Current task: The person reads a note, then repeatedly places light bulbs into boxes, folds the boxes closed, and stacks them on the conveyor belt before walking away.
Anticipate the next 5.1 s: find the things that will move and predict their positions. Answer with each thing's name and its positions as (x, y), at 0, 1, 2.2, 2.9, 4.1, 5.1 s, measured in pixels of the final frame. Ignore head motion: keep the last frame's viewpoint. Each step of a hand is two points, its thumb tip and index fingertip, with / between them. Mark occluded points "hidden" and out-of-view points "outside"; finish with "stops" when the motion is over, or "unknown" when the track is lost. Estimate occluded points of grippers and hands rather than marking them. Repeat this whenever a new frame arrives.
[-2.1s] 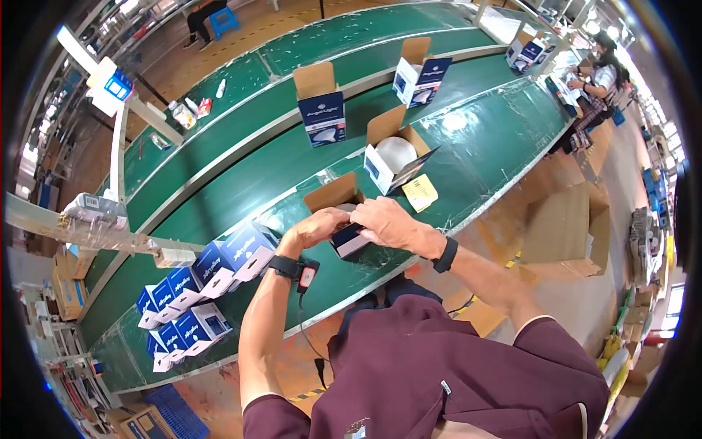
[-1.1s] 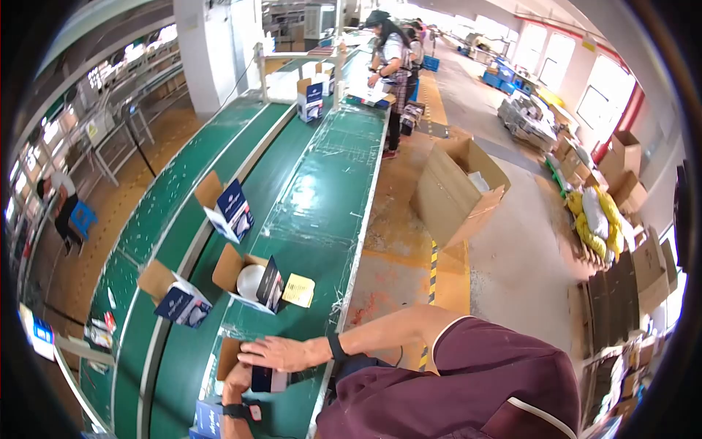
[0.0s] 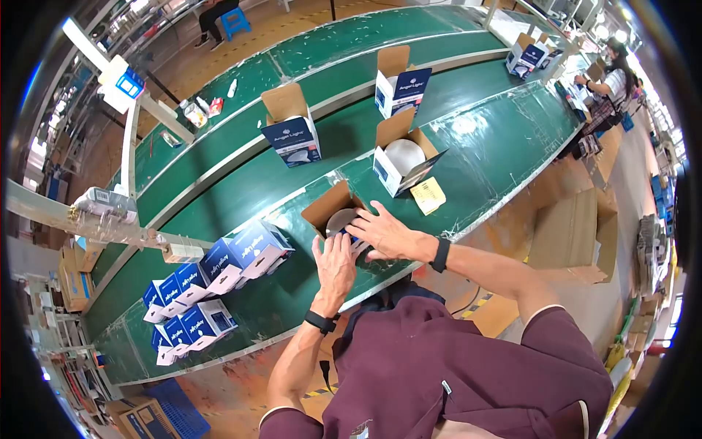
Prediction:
blue and white light bulb box: (342, 225) (350, 230) (349, 238) (350, 242) (315, 221) (288, 216)
blue and white light bulb box: (292, 134) (292, 134) (292, 134) (292, 134) (292, 134) (225, 144)
left hand: (355, 255)/(346, 235) (357, 260)/(350, 258) (364, 266)/(358, 241) (364, 265)/(349, 244) (309, 244)/(296, 242) (266, 118)/(266, 117)
right hand: (366, 257)/(352, 229) (380, 247)/(381, 244) (363, 247)/(344, 238) (387, 257)/(366, 245) (324, 212)/(321, 202) (312, 179)/(325, 138)

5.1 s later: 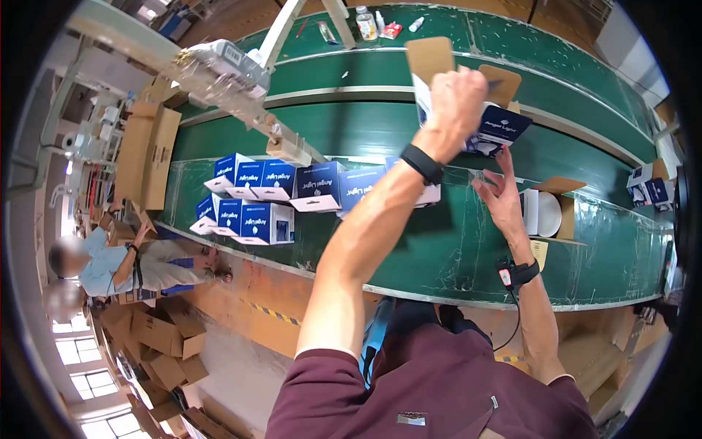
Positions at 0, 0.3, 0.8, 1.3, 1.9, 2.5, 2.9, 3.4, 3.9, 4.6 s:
blue and white light bulb box: (441, 101) (497, 185) (482, 280) (485, 282) (482, 261) (482, 262) (484, 259) (479, 249) (477, 256) (479, 261)
left hand: (471, 91)/(471, 89) (563, 187)/(564, 181) (476, 293)/(473, 272) (497, 260)/(487, 271) (486, 270)/(487, 269) (514, 263)/(509, 258) (539, 159)/(544, 143) (467, 284)/(480, 253) (466, 289)/(464, 286) (473, 296)/(485, 281)
right hand: (475, 182)/(505, 149) (515, 219)/(537, 183) (511, 251)/(503, 244) (499, 313)/(513, 280) (494, 281)/(506, 265) (487, 285)/(518, 260) (496, 276)/(498, 265) (479, 287)/(489, 263) (484, 290)/(487, 289) (499, 260)/(502, 234)

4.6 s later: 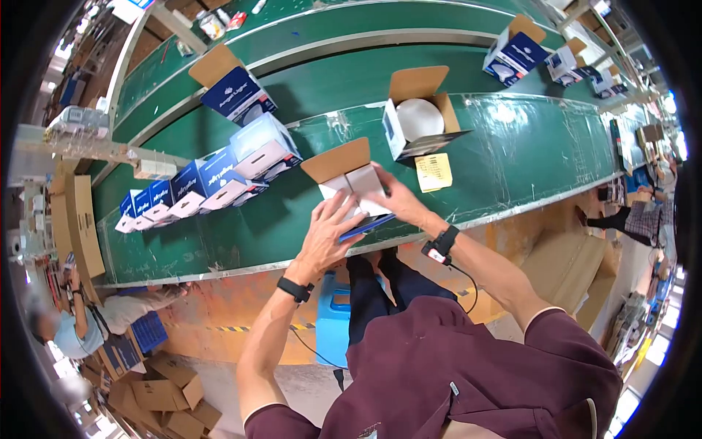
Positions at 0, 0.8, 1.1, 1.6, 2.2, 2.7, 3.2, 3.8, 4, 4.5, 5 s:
blue and white light bulb box: (265, 147) (265, 147) (265, 147) (265, 147) (265, 147) (260, 150) (182, 212) (158, 210) stops
blue and white light bulb box: (236, 95) (236, 95) (236, 95) (236, 95) (236, 95) (236, 95) (236, 95) (156, 134) (195, 133) (204, 206) (229, 221)
pair of closed blue bulb boxes: (208, 183) (208, 183) (208, 183) (208, 183) (208, 183) (208, 183) (147, 230) (128, 234) stops
left hand: (358, 236)/(364, 215) (345, 234)/(339, 204) (342, 237)/(346, 213) (348, 208)/(330, 193) (349, 199)/(334, 189) (174, 213)/(179, 204) (131, 246)/(140, 238) (177, 245)/(183, 240) (189, 232)/(176, 209) (233, 226)/(230, 215) (252, 186)/(266, 198)
right hand: (370, 188)/(371, 160) (370, 219)/(352, 207) (366, 222)/(356, 219) (359, 199)/(371, 165) (358, 185)/(370, 156) (259, 127)/(265, 137) (178, 202)/(183, 202) (185, 109)/(196, 106) (228, 107)/(229, 96) (198, 181)/(193, 148) (262, 211)/(261, 194)

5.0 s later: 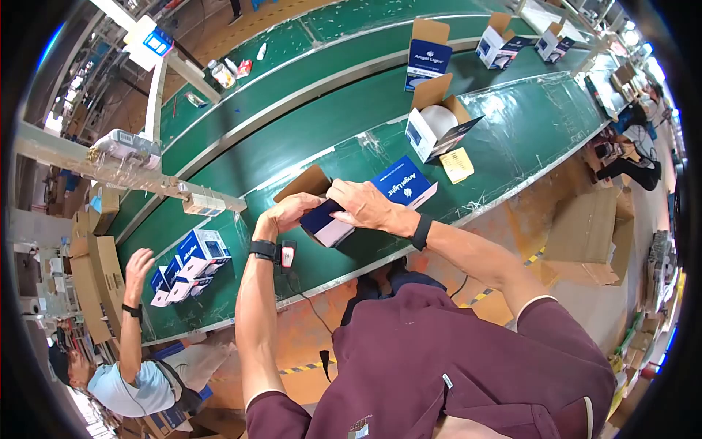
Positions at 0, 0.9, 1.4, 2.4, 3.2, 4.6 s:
blue and white light bulb box: (403, 187) (403, 187) (403, 187) (403, 187) (403, 187) (376, 179)
blue and white light bulb box: (321, 216) (319, 215) (312, 213) (315, 218) (299, 217) (287, 229)
left hand: (321, 196)/(333, 206) (318, 221)/(325, 221) (268, 168)/(248, 141) (325, 252)/(321, 242) (314, 252)/(316, 227) (303, 258)/(297, 241)
right hand: (335, 216)/(334, 199) (329, 227)/(319, 199) (325, 208)/(318, 198) (348, 244)/(350, 238) (323, 183)/(319, 177) (348, 210)/(347, 181)

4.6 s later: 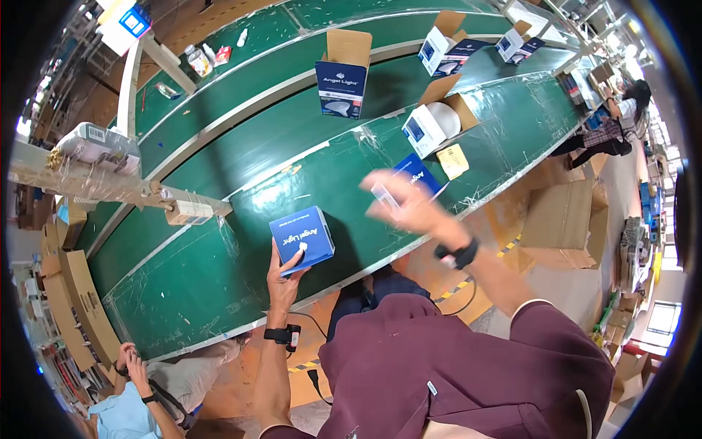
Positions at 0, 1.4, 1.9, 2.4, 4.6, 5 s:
blue and white light bulb box: (408, 182) (152, 305) stops
blue and white light bulb box: (303, 239) (148, 328) (148, 328) (148, 328) hidden hidden
blue and white light bulb box: (342, 86) (314, 181) (336, 235) (335, 226) (354, 212) (340, 209)
left hand: (311, 266)/(303, 248) (304, 234)/(272, 197) (321, 215)/(333, 222) (297, 208)/(293, 187) (229, 162)/(220, 143) (346, 238)/(334, 215)
right hand: (372, 214)/(367, 182) (343, 179)/(335, 173) (348, 231)/(351, 214) (352, 233)/(340, 196) (354, 200)/(345, 189) (353, 236)/(347, 208)

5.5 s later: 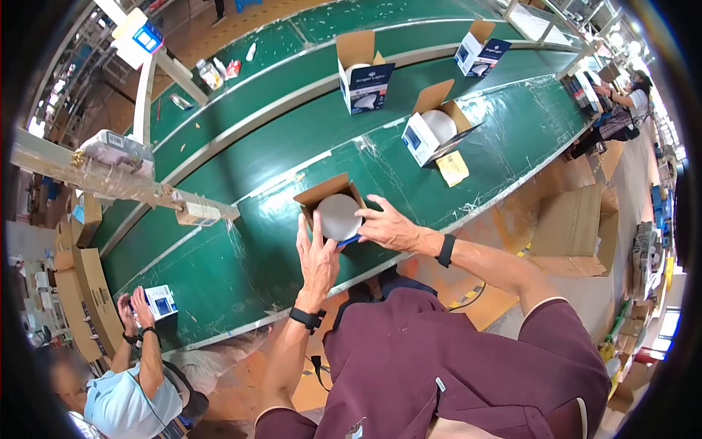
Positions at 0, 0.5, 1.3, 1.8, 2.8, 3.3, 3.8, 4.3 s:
blue and white light bulb box: (336, 215) (334, 225) (337, 225) (334, 236) (179, 293) stops
blue and white light bulb box: (364, 81) (364, 81) (364, 81) (364, 81) (297, 129) (408, 163) (389, 194) (366, 203)
left hand: (336, 245)/(332, 242) (341, 251)/(341, 227) (338, 246)/(327, 225) (326, 258)/(323, 235) (297, 227)/(274, 191) (346, 235)/(349, 213) (359, 200)/(365, 203) (359, 207)/(361, 207)
right hand: (358, 242)/(361, 233) (344, 219)/(342, 190) (349, 232)/(335, 224) (361, 254)/(341, 242) (360, 129)/(350, 128) (372, 125)/(359, 116) (381, 209)/(385, 191) (372, 214)/(374, 173)

